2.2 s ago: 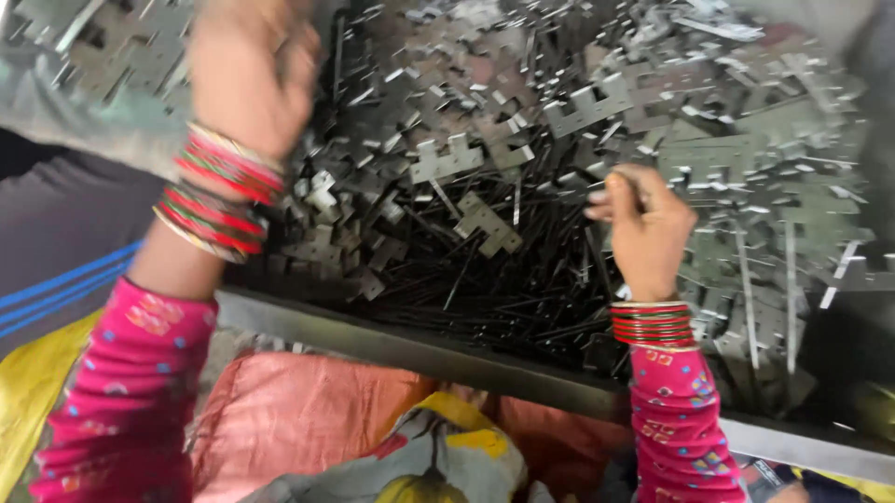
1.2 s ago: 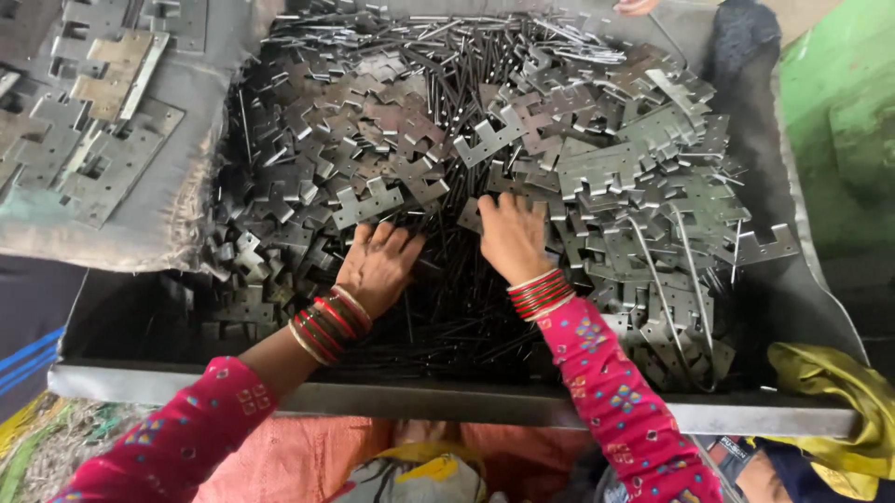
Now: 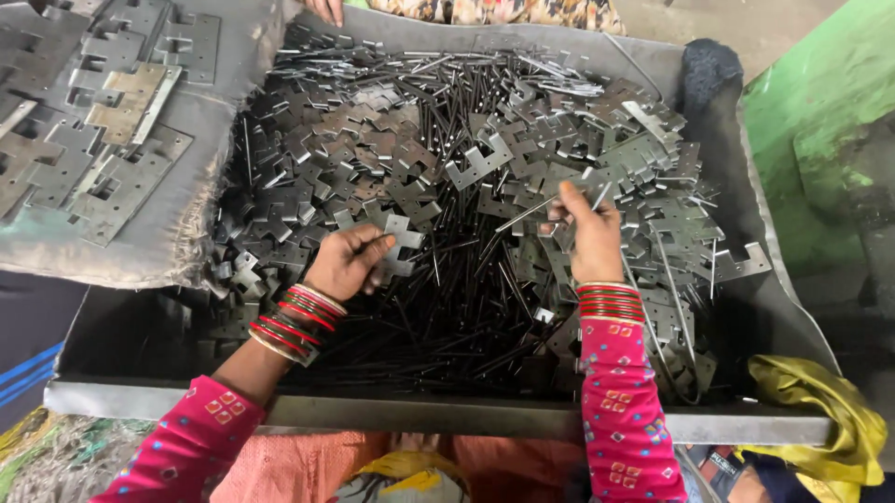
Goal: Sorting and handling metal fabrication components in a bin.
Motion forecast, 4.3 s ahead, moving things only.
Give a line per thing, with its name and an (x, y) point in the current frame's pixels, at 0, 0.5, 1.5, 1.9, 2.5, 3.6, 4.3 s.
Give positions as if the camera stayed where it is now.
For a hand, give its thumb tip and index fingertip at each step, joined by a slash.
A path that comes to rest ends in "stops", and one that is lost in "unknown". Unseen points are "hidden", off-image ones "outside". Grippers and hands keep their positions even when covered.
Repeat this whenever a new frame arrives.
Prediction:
notched steel hinge leaf: (396, 249) (397, 248) (379, 246) (392, 235) (485, 264) (199, 59) hidden
notched steel hinge leaf: (594, 191) (569, 199) (507, 223) (548, 242) (500, 255) (221, 56) hidden
thin steel hinge pin: (529, 214) (516, 236) (522, 277) (525, 292) hidden hidden hidden
left hand: (390, 242)/(387, 257) (393, 255)/(387, 229) (382, 255)/(378, 248) (376, 261)/(385, 253) (475, 273)/(475, 249) (222, 115)/(223, 72) (84, 21)/(80, 13)
right hand: (560, 191)/(559, 198) (552, 203)/(547, 208) (497, 230)/(494, 233) (528, 248)/(521, 248) (511, 266)/(499, 258) (487, 317)/(496, 304) (483, 307)/(492, 293)

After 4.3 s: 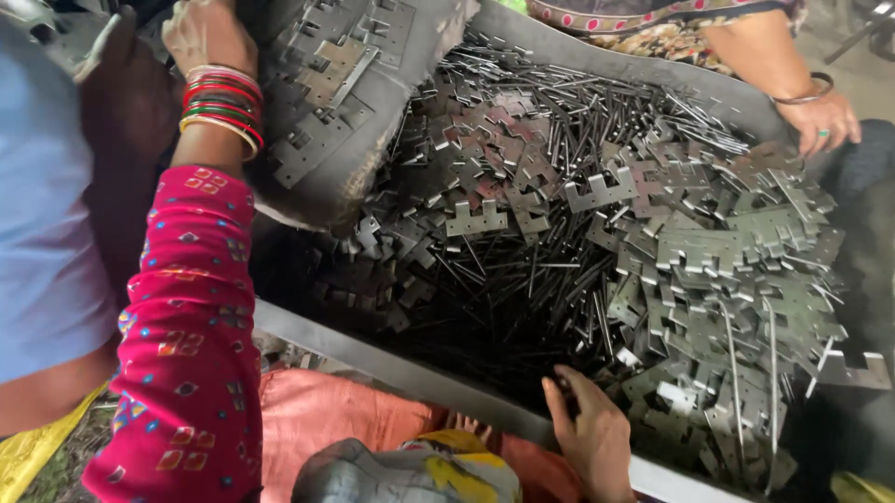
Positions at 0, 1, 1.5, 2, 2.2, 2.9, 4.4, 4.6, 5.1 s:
left hand: (226, 21)/(225, 13) (555, 184)/(553, 164) (579, 331)/(572, 312) (506, 375)/(510, 365) (500, 342)/(505, 337) (493, 312)/(495, 311) (478, 307)/(478, 297) stops
right hand: (551, 383)/(563, 368) (554, 383)/(569, 371) (553, 382)/(567, 382) (558, 383)/(569, 389) (565, 382)/(575, 392) stops

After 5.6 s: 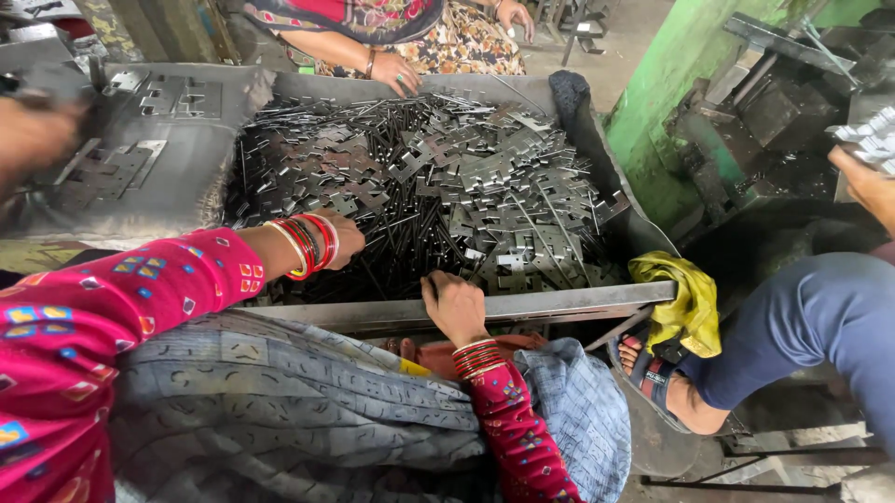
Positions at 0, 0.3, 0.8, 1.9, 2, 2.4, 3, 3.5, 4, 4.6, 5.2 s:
left hand: (339, 254)/(339, 253) (335, 254)/(337, 253) (330, 255)/(335, 254) (321, 257)/(326, 257) stops

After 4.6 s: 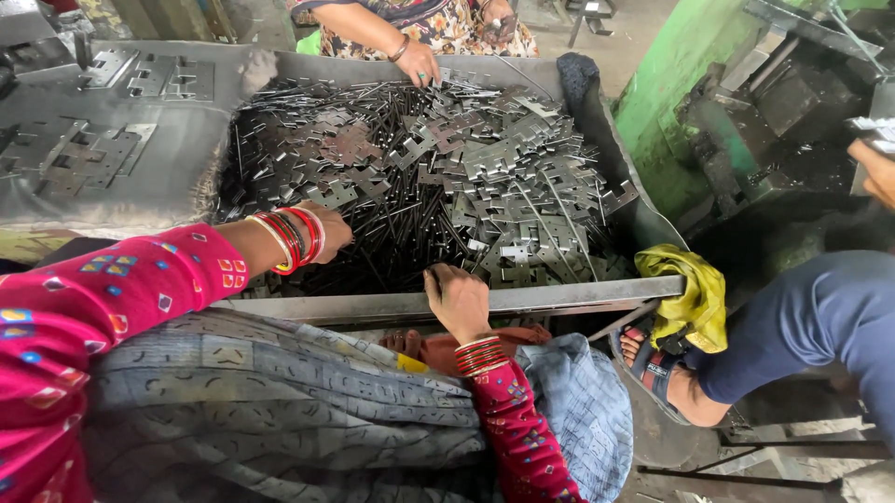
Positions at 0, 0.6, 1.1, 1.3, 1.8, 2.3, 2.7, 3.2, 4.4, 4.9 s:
left hand: (323, 248)/(327, 247) (325, 249)/(330, 247) (322, 249)/(327, 247) (321, 248)/(326, 247) (321, 246)/(324, 246) (313, 261)/(319, 257) (319, 266)/(323, 265) (319, 265)/(320, 265) (414, 283)/(412, 296) unknown
right hand: (426, 273)/(435, 275) (427, 272)/(436, 277) (427, 273)/(435, 277) (427, 273)/(436, 277) (428, 273)/(437, 277) (427, 286)/(436, 291) (430, 286)/(436, 291) (431, 283)/(440, 291) (431, 284)/(441, 286) (848, 136)/(837, 111)

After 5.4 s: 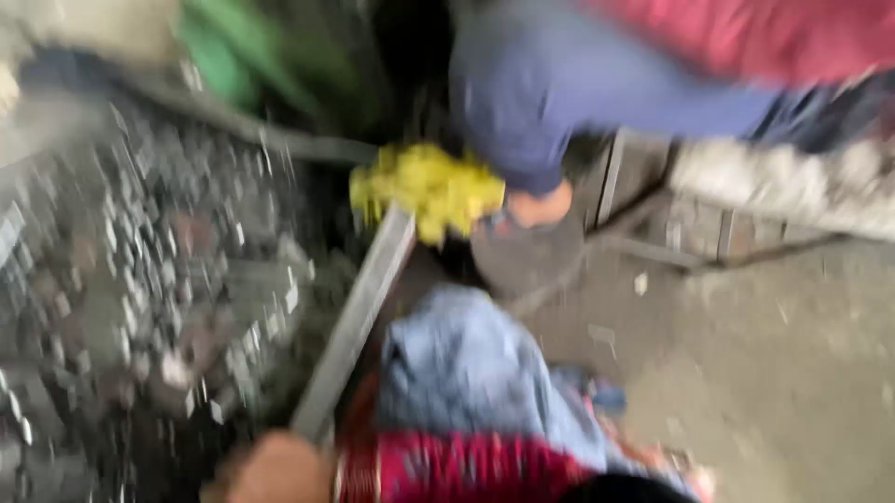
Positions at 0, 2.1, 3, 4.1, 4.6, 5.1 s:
right hand: (250, 374)/(241, 358) (294, 270)/(282, 255) (299, 383)/(307, 364) (290, 348)/(293, 344) (290, 423)/(307, 397) (292, 422)/(316, 402)

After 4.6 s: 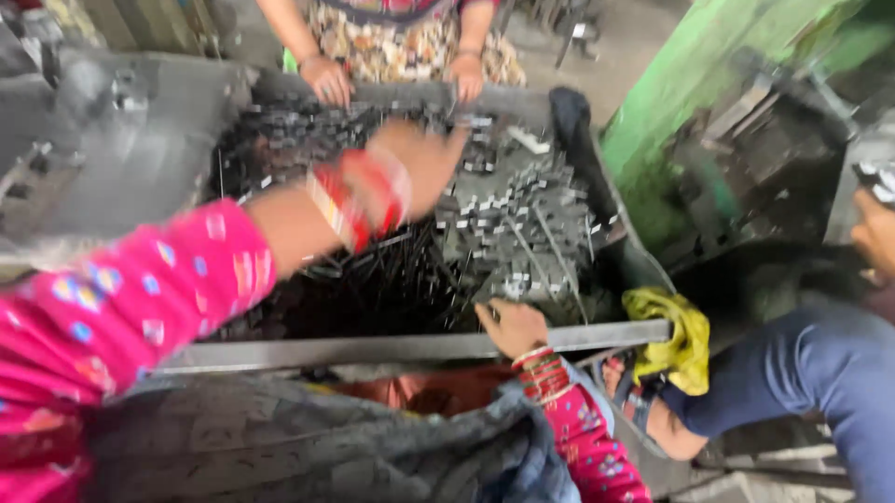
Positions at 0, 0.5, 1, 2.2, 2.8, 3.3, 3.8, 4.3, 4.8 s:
right hand: (477, 310)/(490, 311) (484, 311)/(498, 320) (478, 306)/(493, 317) (467, 283)/(478, 296) (461, 283)/(469, 296) (452, 291)/(460, 296) (454, 292)/(462, 297) (467, 290)/(475, 286) (475, 254)/(495, 254)

